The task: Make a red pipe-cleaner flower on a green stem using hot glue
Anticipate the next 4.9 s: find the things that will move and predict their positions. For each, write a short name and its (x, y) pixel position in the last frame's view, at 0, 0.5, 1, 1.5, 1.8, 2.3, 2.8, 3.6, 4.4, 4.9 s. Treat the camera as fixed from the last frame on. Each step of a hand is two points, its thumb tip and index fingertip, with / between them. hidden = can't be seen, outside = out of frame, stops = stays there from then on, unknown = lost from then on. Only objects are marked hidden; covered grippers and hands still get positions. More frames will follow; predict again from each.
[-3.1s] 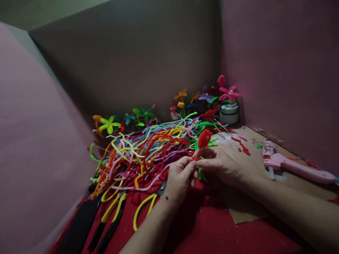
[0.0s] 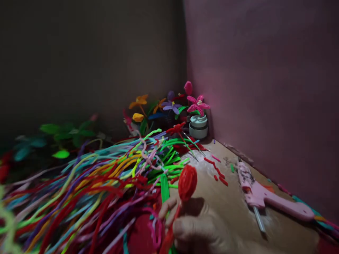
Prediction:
red pipe-cleaner flower bud with stem: (187, 186) (185, 195) (188, 210) (189, 195) (182, 198) (182, 204) (186, 198) (181, 197) (180, 193) (173, 197)
right hand: (173, 230)/(163, 219) (174, 249)/(167, 237) outside outside outside outside (174, 247)/(166, 244) outside (175, 245)/(171, 251) outside

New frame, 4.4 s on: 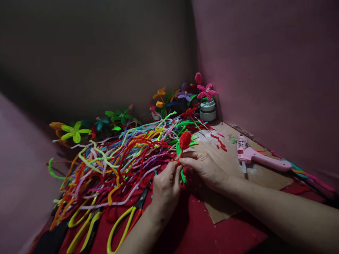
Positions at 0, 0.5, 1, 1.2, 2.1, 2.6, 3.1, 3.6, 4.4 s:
red pipe-cleaner flower bud with stem: (185, 142) (180, 137) (180, 138) (180, 140) (185, 140) stops
left hand: (182, 168)/(185, 169) (176, 162)/(178, 168) (174, 164)/(179, 169) (176, 165)/(180, 170) (179, 161)/(181, 170) (182, 164)/(185, 168) (181, 163)/(187, 168) (181, 164)/(187, 172) (181, 165)/(181, 175)
right hand: (181, 161)/(179, 163) (174, 159)/(175, 165) (178, 162)/(174, 165) (178, 162)/(175, 161) (180, 161)/(178, 162) (179, 160)/(179, 165) (182, 164)/(181, 166) stops

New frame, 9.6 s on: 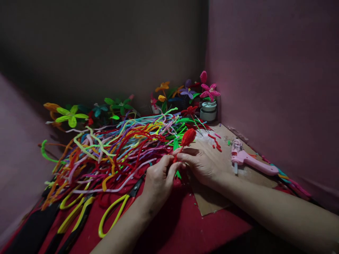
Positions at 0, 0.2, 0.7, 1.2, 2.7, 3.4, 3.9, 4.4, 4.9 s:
left hand: (178, 163)/(178, 164) (175, 165)/(178, 162) (176, 161)/(178, 166) (176, 157)/(177, 165) (178, 166)/(176, 157) (176, 162)/(177, 165) (177, 160)/(179, 166) (179, 159)/(182, 169) (173, 167)/(176, 166)

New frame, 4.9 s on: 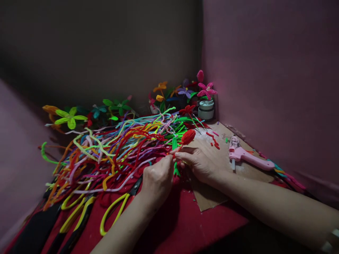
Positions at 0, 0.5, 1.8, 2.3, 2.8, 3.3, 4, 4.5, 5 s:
left hand: (172, 165)/(175, 164) (172, 161)/(175, 164) (178, 159)/(181, 165) (179, 158)/(183, 164) (169, 153)/(174, 155) (171, 160)/(174, 161) (175, 163)/(176, 170) (173, 163)/(174, 168) (176, 161)/(174, 169)
right hand: (176, 155)/(176, 158) (176, 155)/(173, 157) (178, 157)/(173, 155) (177, 155)/(177, 162) (177, 152)/(178, 158) (176, 152)/(181, 159) (176, 161)/(176, 165) (172, 152)/(176, 159) (175, 158)/(173, 161)

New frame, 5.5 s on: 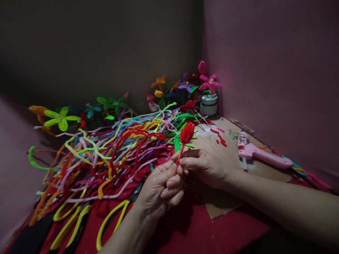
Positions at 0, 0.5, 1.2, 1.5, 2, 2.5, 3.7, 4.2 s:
red pipe-cleaner flower bud with stem: (186, 135) (192, 138) (185, 135) (186, 136) (187, 135) (188, 136) (192, 138) (191, 134)
right hand: (181, 163)/(180, 169) (180, 164)/(184, 163) (179, 163)/(185, 174) (180, 165)/(182, 169) (180, 161)/(179, 162) (179, 162)/(176, 164) (178, 161)/(180, 167) (182, 163)/(180, 166)

